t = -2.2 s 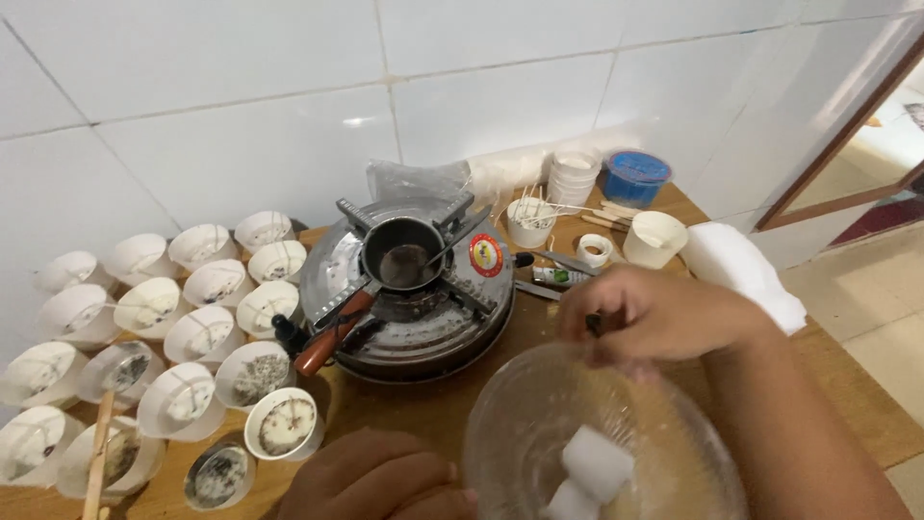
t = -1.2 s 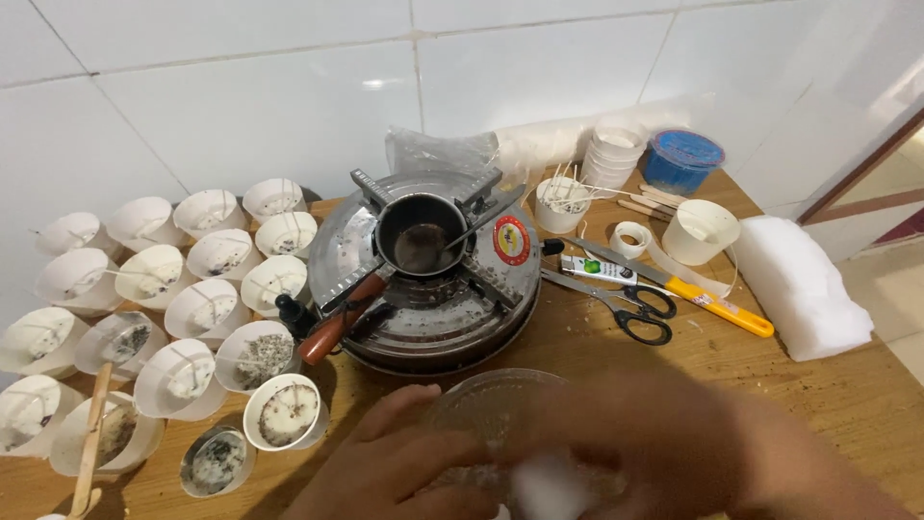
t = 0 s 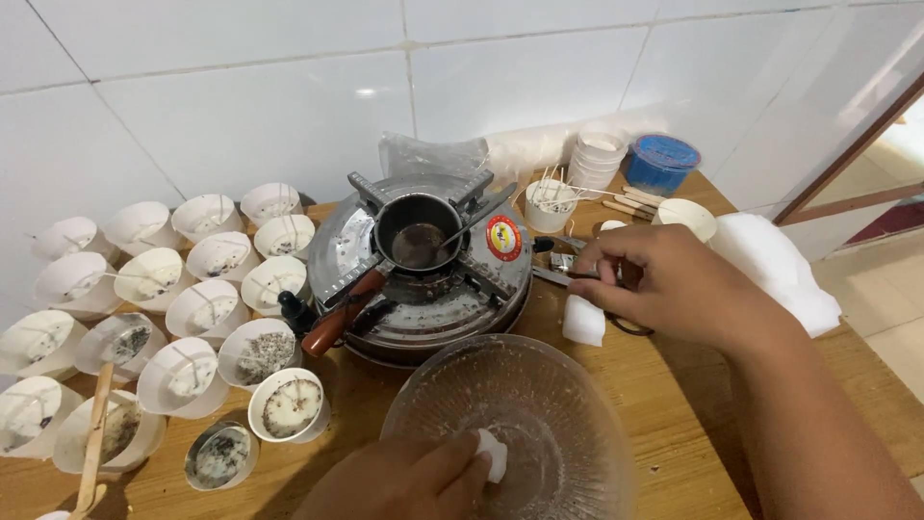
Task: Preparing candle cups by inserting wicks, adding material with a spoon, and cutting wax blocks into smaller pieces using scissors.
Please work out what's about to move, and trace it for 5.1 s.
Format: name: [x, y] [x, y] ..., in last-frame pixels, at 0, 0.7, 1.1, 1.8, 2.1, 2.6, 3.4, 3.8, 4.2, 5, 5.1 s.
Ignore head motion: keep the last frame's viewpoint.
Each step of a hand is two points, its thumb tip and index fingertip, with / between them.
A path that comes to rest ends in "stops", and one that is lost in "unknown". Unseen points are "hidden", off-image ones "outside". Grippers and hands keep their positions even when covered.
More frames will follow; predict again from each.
flat white wax piece: [489, 456] [470, 470] [471, 478] [445, 438] [427, 438] [411, 401] [432, 424] [424, 413] [416, 402] [399, 388] [396, 384]
yellow-handled knife: [658, 279] [658, 279] [658, 279] [658, 279] [658, 279] [647, 276] [631, 272] [642, 246] [642, 252] [646, 279] [646, 279]
left hand: [470, 495]/[486, 461] [475, 516]/[496, 458] [479, 479]/[469, 458] [459, 443]/[457, 408] [458, 444]/[450, 403] [414, 399]/[422, 361] [450, 439]/[446, 392] [439, 427]/[439, 385] [401, 415]/[429, 364] [384, 401]/[408, 364] [380, 395]/[402, 362]
right hand: [576, 290]/[587, 292] [529, 397]/[572, 385] [524, 405]/[569, 389] [580, 270]/[622, 310] [644, 214]/[648, 235] [619, 259]/[644, 266] [651, 271]/[631, 273] [642, 257]/[641, 271] [624, 259]/[639, 274] [617, 276]/[618, 285] [616, 306]/[614, 297]

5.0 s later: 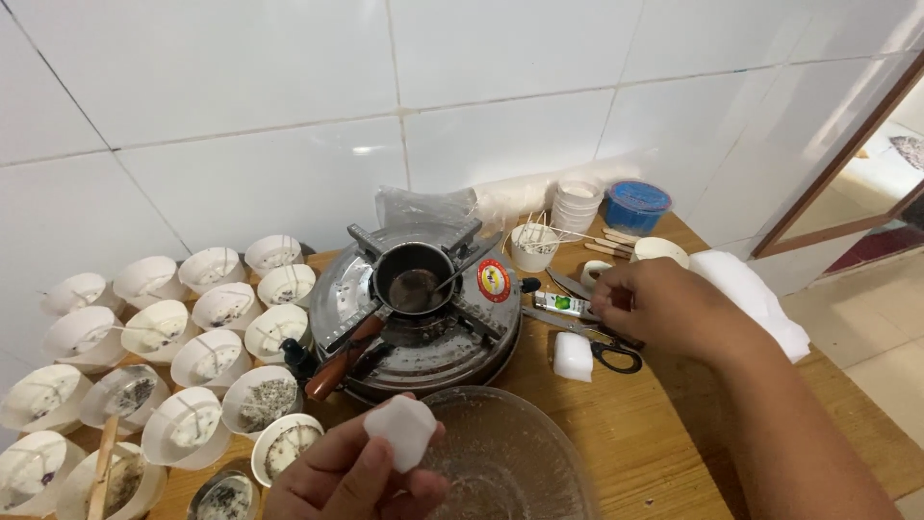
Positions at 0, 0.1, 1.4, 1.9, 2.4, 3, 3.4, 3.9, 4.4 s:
flat white wax piece: [400, 430] [397, 427] [407, 431] [419, 450] [429, 447] [443, 473] stops
black-handled scissors: [586, 331] [586, 331] [519, 407] [476, 438] [467, 454] [484, 470] stops
left hand: [386, 444]/[408, 407] [382, 439]/[402, 406] [394, 441]/[408, 391] [413, 463]/[414, 421] [429, 454]/[428, 424] [458, 478]/[447, 451] [460, 483]/[447, 453] stops
right hand: [601, 315]/[602, 323] [602, 343]/[600, 335] [554, 487]/[510, 396] [492, 501]/[467, 424] [483, 519]/[486, 476] outside/[482, 488] outside/[494, 492] [494, 519]/[493, 493] outside/[489, 490]

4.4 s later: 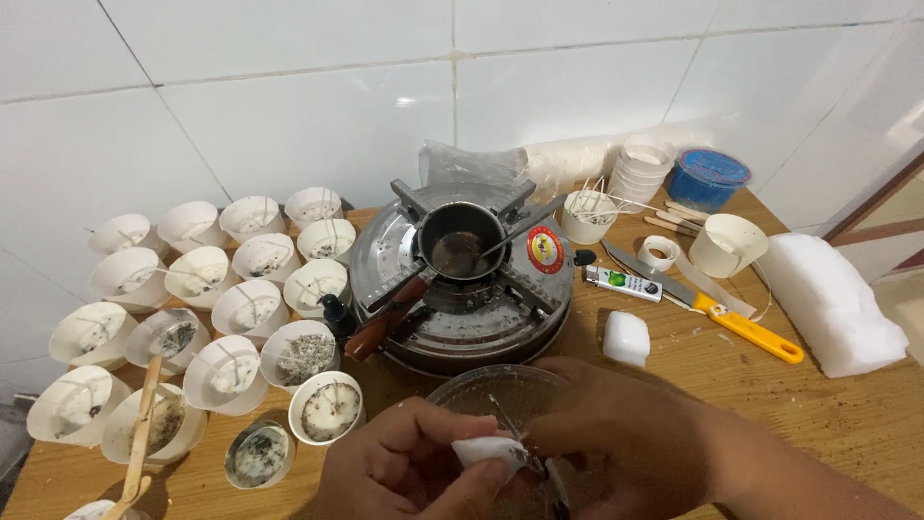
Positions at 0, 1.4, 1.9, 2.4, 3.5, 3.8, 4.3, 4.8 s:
right hand: [545, 516]/[537, 474] [543, 497]/[544, 476] [543, 502]/[515, 479] [536, 510]/[506, 480] [543, 506]/[526, 482] [541, 503]/[511, 480] [552, 500]/[537, 485] [549, 507]/[532, 482]

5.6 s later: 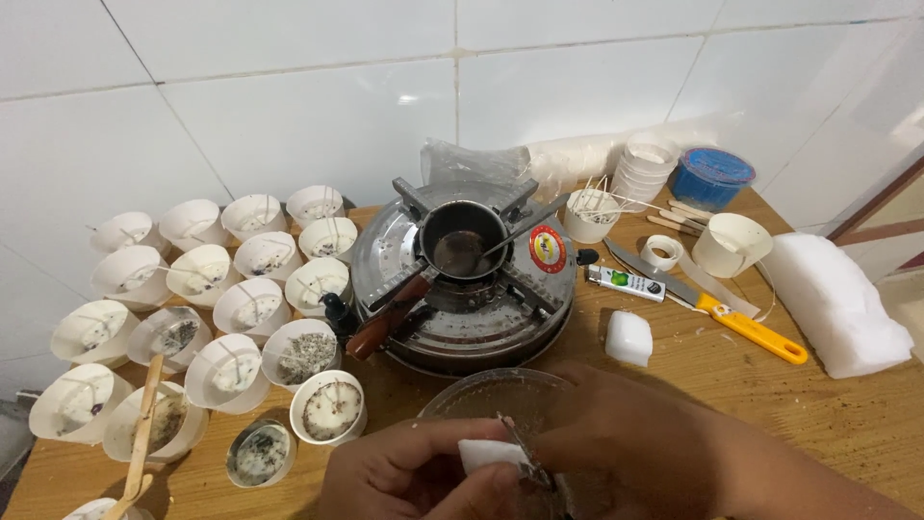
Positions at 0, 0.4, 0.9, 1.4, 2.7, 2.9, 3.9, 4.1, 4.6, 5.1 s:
black-handled scissors: [539, 471] [541, 473] [537, 471] [536, 472] [539, 471] [537, 471] [533, 451] [535, 452] stops
left hand: [510, 474]/[509, 428] [513, 478]/[507, 425] [510, 470]/[508, 426] [510, 472]/[507, 425] [511, 471]/[506, 423] [512, 474]/[505, 423] [494, 454]/[490, 415] [497, 464]/[488, 419] stops
right hand: [530, 501]/[525, 478] [540, 505]/[501, 474] [520, 507]/[494, 478] [531, 500]/[494, 469] [549, 499]/[519, 471] [557, 496]/[515, 465] [543, 504]/[512, 474] [557, 486]/[520, 466] [573, 495]/[519, 465] [552, 501]/[500, 459]

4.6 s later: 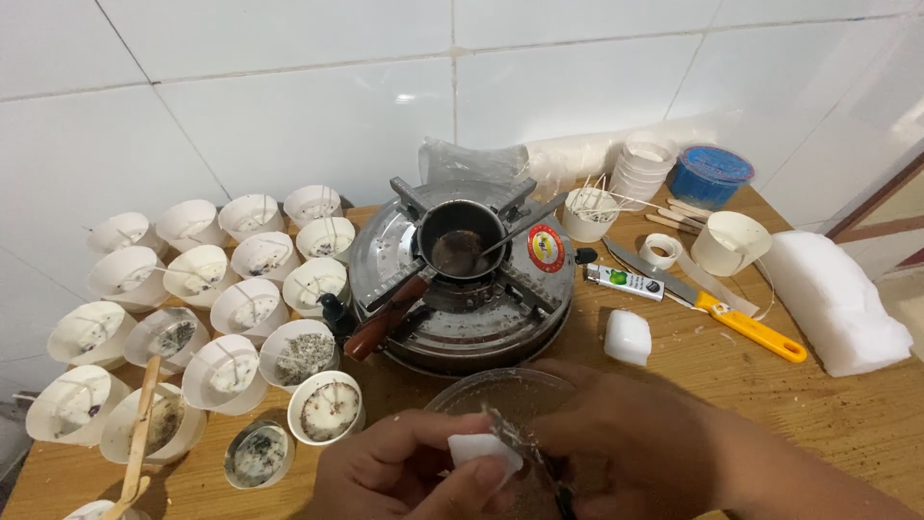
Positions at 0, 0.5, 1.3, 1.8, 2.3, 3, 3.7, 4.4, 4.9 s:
right hand: [572, 495]/[517, 465] [551, 501]/[499, 459] [548, 494]/[490, 456] [562, 495]/[515, 465] [573, 492]/[512, 459] [559, 496]/[510, 461] [560, 495]/[502, 454] [545, 492]/[496, 456] [550, 499]/[515, 462]

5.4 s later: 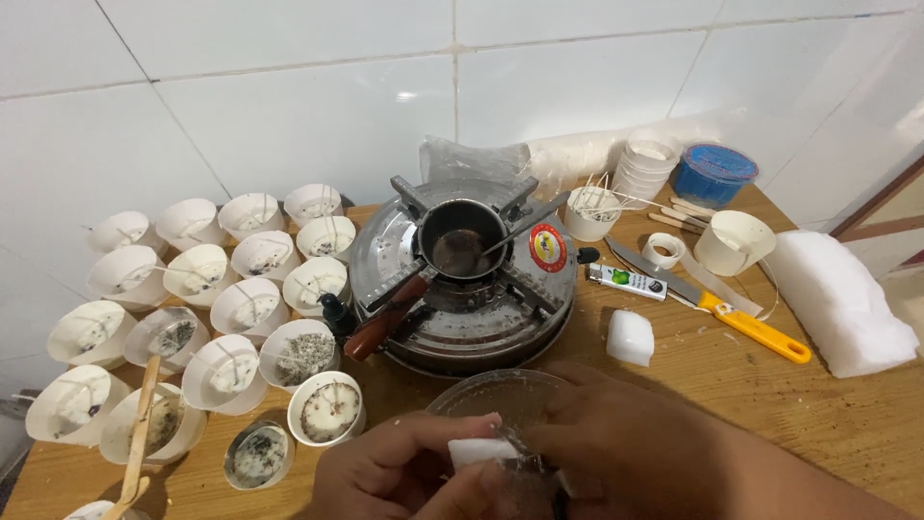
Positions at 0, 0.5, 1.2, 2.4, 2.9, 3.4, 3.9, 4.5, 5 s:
left hand: [503, 470]/[496, 418] [504, 474]/[493, 417] [508, 479]/[495, 421] [487, 458]/[480, 413] [500, 467]/[481, 416] stops
right hand: [564, 493]/[521, 455] [557, 482]/[533, 461] [556, 474]/[540, 465] [538, 496]/[502, 459] [564, 503]/[520, 453] [567, 494]/[514, 449] [562, 495]/[518, 461] [573, 512]/[525, 457] [562, 508]/[511, 457]

